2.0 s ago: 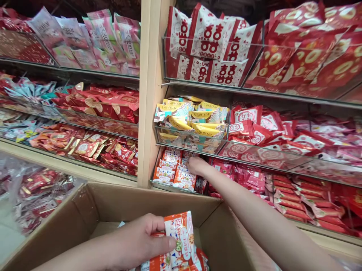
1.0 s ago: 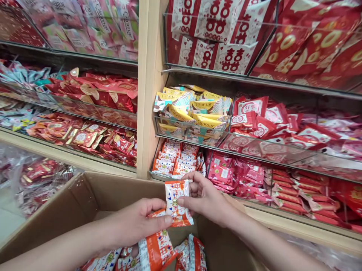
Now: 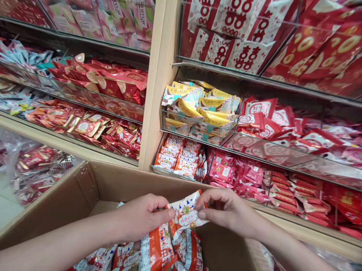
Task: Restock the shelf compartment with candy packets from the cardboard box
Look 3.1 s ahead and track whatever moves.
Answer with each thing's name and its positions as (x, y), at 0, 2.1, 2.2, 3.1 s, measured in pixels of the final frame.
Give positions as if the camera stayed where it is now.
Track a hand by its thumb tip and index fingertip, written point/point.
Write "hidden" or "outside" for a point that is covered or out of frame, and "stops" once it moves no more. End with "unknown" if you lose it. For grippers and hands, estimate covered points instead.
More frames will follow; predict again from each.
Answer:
orange and white candy packet: (157, 248) (156, 265) (161, 254) (175, 198)
left hand: (176, 212)/(169, 224) (178, 230)/(173, 244) (177, 216)/(176, 224) (179, 187)/(178, 192)

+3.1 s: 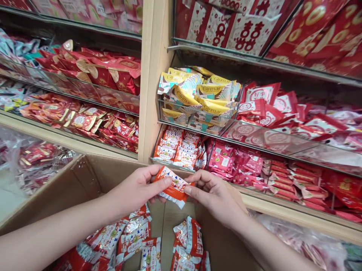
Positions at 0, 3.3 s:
left hand: (176, 176)/(175, 182) (163, 257)/(171, 251)
right hand: (185, 188)/(187, 185) (196, 151)/(196, 154)

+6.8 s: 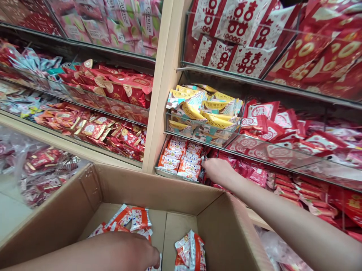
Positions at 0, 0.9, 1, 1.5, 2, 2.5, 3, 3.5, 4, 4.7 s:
orange and white candy packet: hidden hidden hidden hidden (174, 211) (180, 195) (176, 204) (186, 193) (208, 169) hidden
right hand: (210, 168)/(206, 171) (213, 176)/(211, 177) (208, 182)/(207, 183) outside/(189, 261) (181, 210)/(177, 204) (186, 208)/(185, 197) (200, 195)/(191, 187) (197, 190)/(205, 195) (214, 166)/(214, 167) (204, 174)/(204, 169)

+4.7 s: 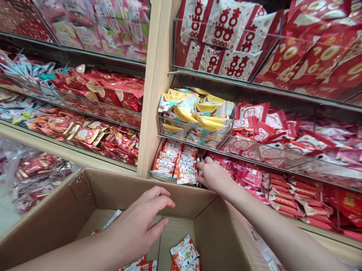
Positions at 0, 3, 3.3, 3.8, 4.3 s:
orange and white candy packet: hidden (124, 225) (140, 207) (149, 180) (163, 172)
left hand: (161, 216)/(175, 209) (133, 215)/(140, 205) (151, 200)/(152, 199) (154, 172)/(155, 157) (160, 175)/(159, 163)
right hand: (199, 177)/(199, 172) (132, 225)/(134, 219) (142, 209)/(144, 206) (164, 185)/(151, 186) (173, 165)/(176, 165)

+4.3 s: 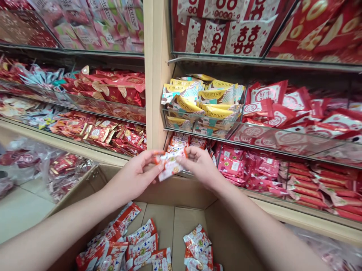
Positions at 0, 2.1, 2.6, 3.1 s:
left hand: (167, 167)/(166, 155) (165, 242)/(174, 239) (135, 266)/(163, 230) (171, 220)/(181, 197)
right hand: (179, 157)/(183, 156) (191, 225)/(191, 225) (177, 263)/(184, 251) (176, 225)/(176, 223)

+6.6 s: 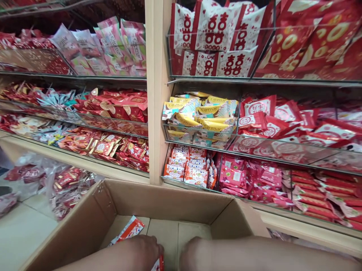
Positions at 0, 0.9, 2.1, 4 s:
left hand: outside/(159, 261) (180, 194)/(179, 189) (179, 246)/(193, 233) unknown
right hand: outside (181, 185)/(184, 187) (204, 150)/(199, 142) (173, 191)/(171, 201)

